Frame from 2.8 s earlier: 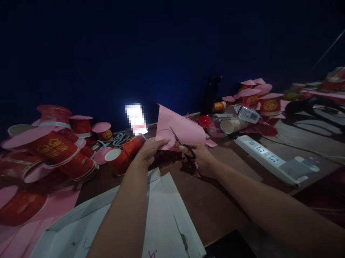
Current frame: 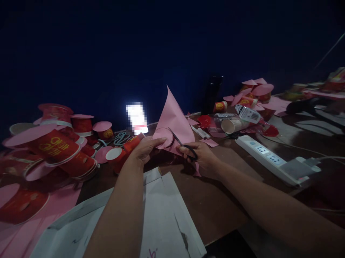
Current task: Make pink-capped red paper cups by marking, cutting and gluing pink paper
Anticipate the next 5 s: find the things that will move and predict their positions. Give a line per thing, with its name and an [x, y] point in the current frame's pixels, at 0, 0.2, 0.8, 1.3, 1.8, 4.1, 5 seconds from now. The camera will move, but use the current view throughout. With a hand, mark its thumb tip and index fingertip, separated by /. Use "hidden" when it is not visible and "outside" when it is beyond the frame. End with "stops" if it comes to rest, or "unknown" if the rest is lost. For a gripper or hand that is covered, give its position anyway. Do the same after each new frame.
black-handled scissors: [183, 145] [183, 146] [183, 146] [183, 146] [184, 143] [186, 141] [187, 140]
pink paper sheet: [175, 124] [175, 123] [176, 123] [176, 123] [180, 123] hidden [193, 125]
left hand: [167, 139]/[166, 138] [167, 139]/[165, 137] [165, 139]/[161, 136] [165, 139]/[159, 137] [164, 131]/[162, 131] unknown
right hand: [180, 148]/[181, 154] [180, 148]/[180, 153] [180, 148]/[180, 154] [180, 148]/[180, 153] [181, 146]/[182, 152] [184, 145]/[181, 144] [185, 144]/[180, 144]

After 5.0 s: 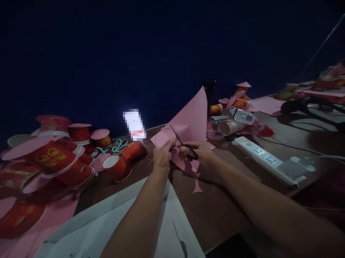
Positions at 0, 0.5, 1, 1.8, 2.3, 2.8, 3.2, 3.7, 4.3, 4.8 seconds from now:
black-handled scissors: [183, 145] [183, 144] [184, 143] [176, 149] [177, 148] [181, 145] [178, 149] [179, 148] stops
right hand: [180, 149]/[177, 149] [181, 148]/[178, 149] [180, 147]/[178, 145] [172, 153]/[171, 149] [173, 153]/[172, 149] [178, 148]/[175, 149] [175, 152]/[173, 152] [178, 154]/[175, 152] [180, 152]/[177, 152] [180, 152]/[177, 151]

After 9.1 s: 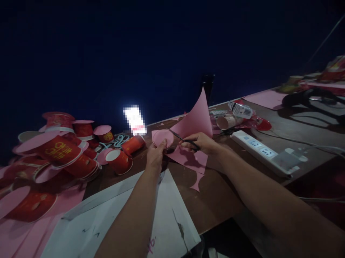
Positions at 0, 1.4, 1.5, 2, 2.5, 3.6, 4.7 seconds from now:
black-handled scissors: [182, 140] [181, 139] [181, 140] [181, 138] [185, 134] [175, 145] [175, 145]
pink paper sheet: [195, 126] [193, 127] [190, 130] [188, 164] stops
pink paper circle: hidden [161, 138] [161, 137] [162, 136] [174, 141] [159, 136] hidden
left hand: [167, 140]/[164, 140] [165, 140]/[163, 140] [165, 140]/[162, 140] [168, 141]/[163, 141] [177, 147]/[175, 144] [162, 140]/[159, 139] unknown
right hand: [182, 145]/[179, 143] [179, 143]/[178, 145] [178, 144]/[178, 147] [178, 140]/[177, 140] [180, 141]/[181, 134] [173, 147]/[170, 149] [173, 149]/[174, 154]

